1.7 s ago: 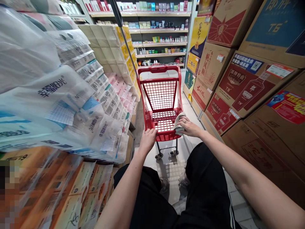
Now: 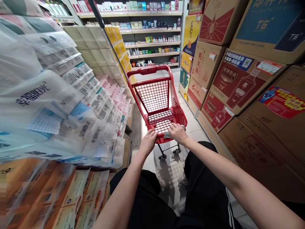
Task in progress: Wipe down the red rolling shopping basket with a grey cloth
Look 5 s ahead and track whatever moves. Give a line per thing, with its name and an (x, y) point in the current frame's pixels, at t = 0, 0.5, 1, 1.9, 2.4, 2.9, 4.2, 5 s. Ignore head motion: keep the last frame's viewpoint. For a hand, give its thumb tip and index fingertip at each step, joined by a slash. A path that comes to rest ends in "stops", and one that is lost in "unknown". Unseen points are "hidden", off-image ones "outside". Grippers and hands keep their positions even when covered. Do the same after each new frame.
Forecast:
grey cloth: (169, 134) (181, 128) (172, 134) (178, 140) (178, 143) (175, 143) (168, 145) (182, 126)
right hand: (167, 133)/(170, 132) (183, 129)/(180, 129) (175, 132)/(173, 132) (179, 138)/(178, 132) (180, 139)/(179, 133) (175, 140)/(173, 140) (170, 143)/(168, 142) (184, 127)/(181, 126)

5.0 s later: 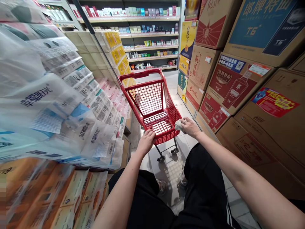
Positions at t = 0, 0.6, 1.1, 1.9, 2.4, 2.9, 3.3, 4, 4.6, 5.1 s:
red rolling shopping basket: (152, 109) (155, 109) (155, 107) (154, 108) (152, 107) (152, 108) (151, 108) (153, 109) (156, 109) (161, 108)
grey cloth: (179, 125) (175, 131) (172, 136) (182, 135) (170, 145) (171, 149) (180, 138) (174, 133) (170, 135) (182, 132)
left hand: (156, 138)/(156, 137) (159, 139)/(161, 133) (166, 133)/(166, 131) (165, 133)/(166, 131) (164, 132)/(169, 130) (165, 133)/(169, 132) (159, 134)/(169, 127) (160, 135)/(168, 125) (162, 132)/(169, 125) (169, 128)/(172, 124)
right hand: (182, 127)/(178, 126) (176, 131)/(175, 128) (174, 138)/(173, 133) (182, 129)/(182, 129) (171, 137)/(171, 139) (172, 140)/(173, 143) (185, 128)/(184, 127) (170, 135)/(172, 131) (166, 134)/(170, 133) (179, 127)/(183, 132)

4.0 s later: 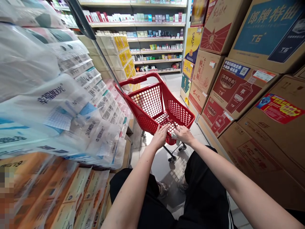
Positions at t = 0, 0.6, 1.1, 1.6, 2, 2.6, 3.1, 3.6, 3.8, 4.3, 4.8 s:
red rolling shopping basket: (157, 111) (161, 110) (165, 110) (165, 110) (163, 111) (159, 112) (153, 116) (155, 117) (155, 117) stops
grey cloth: (177, 135) (173, 137) (185, 134) (194, 132) (189, 130) (194, 131) (183, 129) (188, 128) (189, 127) (170, 126) (193, 125)
left hand: (163, 137)/(171, 127) (166, 134)/(172, 127) (173, 130)/(175, 126) (178, 126)/(177, 126) (181, 126)/(179, 126) (166, 123)/(166, 122) (168, 125)/(167, 127) (153, 124)/(151, 124) (153, 123)/(151, 125) (156, 124)/(154, 125) (155, 123)/(154, 122)
right hand: (173, 137)/(176, 134) (169, 135)/(173, 135) (182, 129)/(186, 134) (192, 124)/(193, 131) (188, 124)/(187, 124) (193, 130)/(193, 128) (183, 126)/(183, 125) (187, 125)/(188, 121) (189, 124)/(190, 121) (169, 125)/(170, 122) (194, 123)/(195, 121)

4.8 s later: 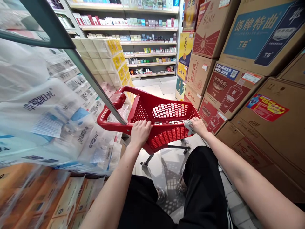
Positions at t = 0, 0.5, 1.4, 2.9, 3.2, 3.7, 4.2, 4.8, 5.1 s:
red rolling shopping basket: (153, 120) (155, 121) (155, 120) (159, 116) (160, 115) (158, 116) stops
grey cloth: (189, 127) (159, 129) (171, 129) (190, 123) (189, 123) (180, 125) (180, 124) (185, 124) (184, 124)
left hand: (152, 126)/(150, 125) (149, 126)/(147, 127) (151, 125)/(149, 126) (156, 121)/(155, 122) stops
right hand: (190, 125)/(191, 122) (160, 126)/(160, 123) (170, 126)/(166, 123) (190, 120)/(188, 118) (190, 122)/(186, 116) (180, 124)/(177, 118) (180, 121)/(178, 118) (184, 124)/(184, 117) (184, 122)/(183, 117)

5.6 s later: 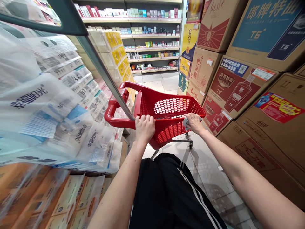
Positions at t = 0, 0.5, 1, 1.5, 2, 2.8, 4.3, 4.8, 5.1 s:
grey cloth: (187, 123) (185, 122) (182, 123) (182, 123) (179, 124) (175, 125) (187, 120) (170, 122) (182, 121)
left hand: (155, 121)/(154, 122) (155, 121)/(154, 122) (156, 121)/(155, 122) (156, 121)/(156, 122) (157, 121)/(156, 122) (157, 120)/(157, 122) (151, 121)/(154, 118) (153, 121)/(156, 116) (151, 124)/(156, 116)
right hand: (187, 123)/(185, 116) (186, 121)/(186, 113) (184, 124)/(181, 115) (182, 122)/(180, 114) (177, 123)/(179, 113) (173, 124)/(174, 114) (186, 117)/(186, 116) (170, 118)/(169, 116) (182, 117)/(181, 115)

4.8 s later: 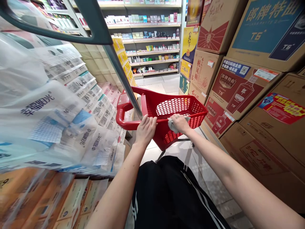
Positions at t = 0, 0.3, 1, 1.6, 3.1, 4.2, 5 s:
grey cloth: (173, 125) (184, 123) (169, 124) (167, 125) (181, 124) (182, 117) (194, 124)
left hand: (156, 124)/(159, 118) (154, 127)/(159, 119) (148, 123)/(148, 113) (151, 122)/(152, 113) (156, 121)/(157, 114) (154, 122)/(155, 116) (153, 125)/(154, 117)
right hand: (172, 121)/(171, 119) (185, 119)/(183, 117) (168, 122)/(167, 119) (166, 120)/(164, 118) (180, 124)/(179, 122) (182, 117)/(181, 116) (195, 113)/(194, 114)

